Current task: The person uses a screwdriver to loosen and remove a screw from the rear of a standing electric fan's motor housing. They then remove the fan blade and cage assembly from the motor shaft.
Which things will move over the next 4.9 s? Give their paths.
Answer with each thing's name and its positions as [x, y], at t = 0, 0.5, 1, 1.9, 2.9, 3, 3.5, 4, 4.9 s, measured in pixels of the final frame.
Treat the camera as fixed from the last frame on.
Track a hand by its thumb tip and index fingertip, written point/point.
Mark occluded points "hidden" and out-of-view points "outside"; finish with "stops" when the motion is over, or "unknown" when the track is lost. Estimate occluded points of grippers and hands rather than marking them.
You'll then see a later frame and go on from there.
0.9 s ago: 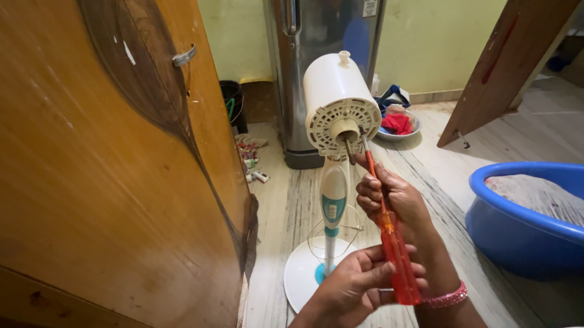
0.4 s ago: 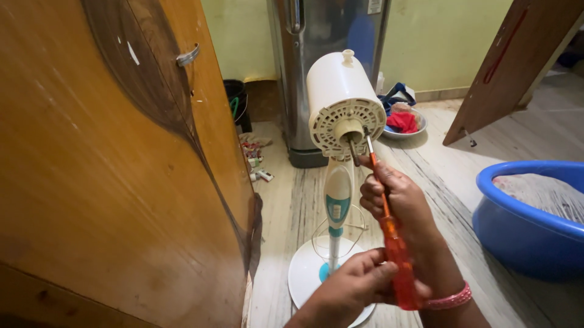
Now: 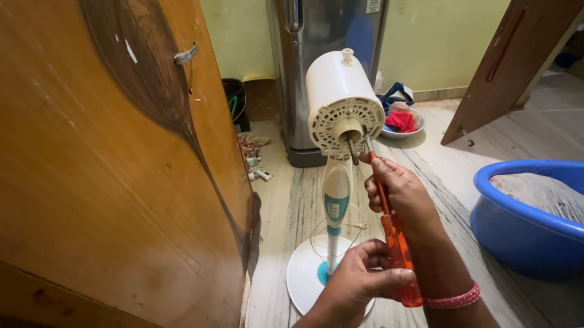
orange-red screwdriver: [390, 222] [397, 219] [390, 220] [385, 220] [380, 220] [382, 220] [393, 216] [401, 223] [402, 218]
left hand: [408, 272]/[403, 254] [404, 264]/[429, 262] [410, 272]/[403, 276] [387, 258]/[407, 250] [404, 267]/[394, 255] [400, 257]/[398, 256] [400, 254]/[408, 246] [402, 249]/[407, 252] [374, 95]/[373, 89]
right hand: [378, 163]/[361, 161] [386, 153]/[358, 148] [380, 159]/[368, 163] [382, 156]/[366, 164] [373, 154]/[361, 171] [376, 153]/[362, 169] [384, 148]/[361, 154] [394, 271]/[417, 218] [423, 240]/[404, 240]

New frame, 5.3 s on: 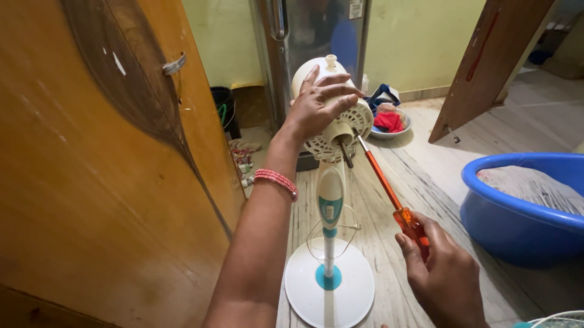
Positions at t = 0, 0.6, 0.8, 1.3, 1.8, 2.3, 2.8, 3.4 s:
orange-red screwdriver: [403, 217] [406, 219] [396, 221] [394, 227] [395, 226] [391, 223] [388, 225] [377, 229]
right hand: [401, 236]/[412, 221] [403, 239]/[417, 222] [395, 237]/[403, 231] [397, 246]/[387, 233] [388, 241]/[404, 218] [392, 237]/[391, 221] [405, 232]/[384, 231] [396, 240]/[362, 225]

